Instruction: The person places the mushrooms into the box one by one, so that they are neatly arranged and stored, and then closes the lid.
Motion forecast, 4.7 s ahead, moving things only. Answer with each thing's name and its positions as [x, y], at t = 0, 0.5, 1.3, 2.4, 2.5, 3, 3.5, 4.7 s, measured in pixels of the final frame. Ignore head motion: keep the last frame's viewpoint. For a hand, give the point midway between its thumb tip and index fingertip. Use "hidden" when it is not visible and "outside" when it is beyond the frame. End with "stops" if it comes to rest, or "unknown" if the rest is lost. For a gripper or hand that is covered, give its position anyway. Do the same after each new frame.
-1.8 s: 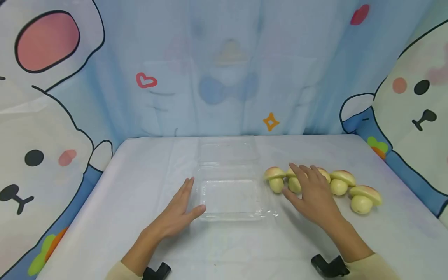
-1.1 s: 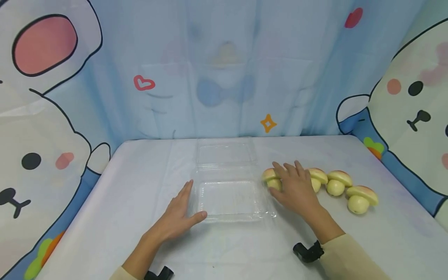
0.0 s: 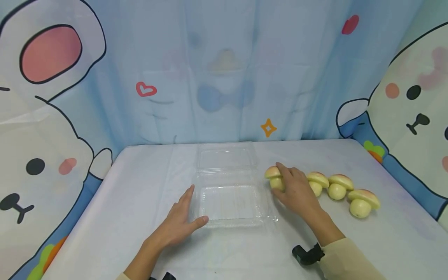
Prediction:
yellow toy mushroom with reddish cap: [275, 178] [273, 171] [259, 168] [231, 176] [229, 177] [217, 181] [211, 187] [208, 191]
right hand: [287, 174] [284, 168] [271, 165] [243, 174] [240, 175] [228, 179] [223, 184] [220, 188]

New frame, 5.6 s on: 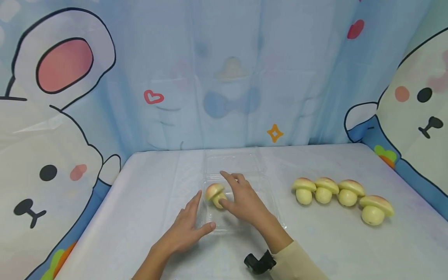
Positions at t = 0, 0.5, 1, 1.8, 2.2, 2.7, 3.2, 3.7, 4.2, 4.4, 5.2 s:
right hand: [233, 185] [240, 177] [251, 171] [273, 162] [285, 164] [298, 166] [310, 174] [312, 179] [308, 182] stops

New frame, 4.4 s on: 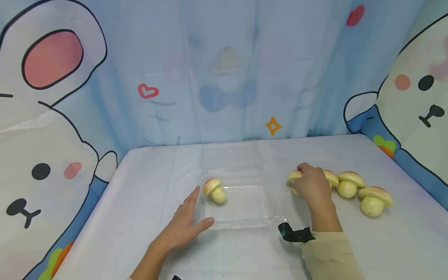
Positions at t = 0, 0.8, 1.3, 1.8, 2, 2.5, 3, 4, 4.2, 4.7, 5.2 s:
yellow toy mushroom with reddish cap: [298, 182] [296, 181] [297, 174] [296, 167] [294, 165] [288, 163] [279, 162] [258, 166] [253, 168] [241, 177] [235, 185]
right hand: [307, 176] [307, 175] [307, 168] [306, 163] [303, 161] [298, 159] [289, 159] [268, 163] [264, 165] [251, 174] [245, 182]

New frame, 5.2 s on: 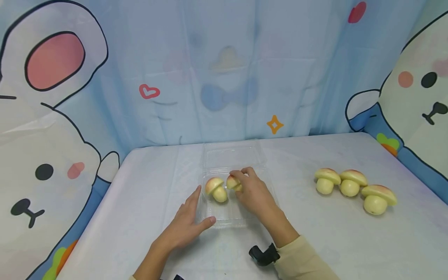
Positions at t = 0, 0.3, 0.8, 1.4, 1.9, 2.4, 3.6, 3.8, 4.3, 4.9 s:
right hand: [246, 181] [246, 183] [245, 184] [245, 184] [246, 181] [247, 177] [263, 164] [267, 162] [276, 158] [288, 156]

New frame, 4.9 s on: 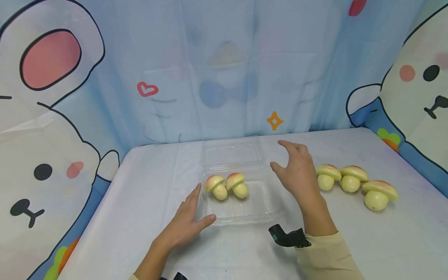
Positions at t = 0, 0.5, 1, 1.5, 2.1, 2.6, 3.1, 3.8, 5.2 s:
yellow toy mushroom with reddish cap: [327, 177] [327, 177] [327, 177] hidden hidden hidden [324, 175] [321, 171] [321, 166]
right hand: [288, 152] [296, 152] [309, 152] [318, 155] [321, 160] [325, 164] [327, 165] [326, 164] [328, 161]

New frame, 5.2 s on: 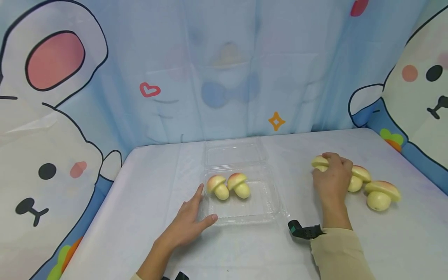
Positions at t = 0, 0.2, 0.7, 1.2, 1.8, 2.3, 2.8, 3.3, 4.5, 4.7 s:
yellow toy mushroom with reddish cap: [323, 166] [320, 166] [315, 159] [311, 154] [298, 154] [285, 156] [272, 160] [261, 167] [258, 174] [258, 174]
right hand: [330, 161] [328, 160] [323, 153] [320, 150] [307, 151] [295, 153] [281, 158] [270, 163] [268, 171] [268, 172]

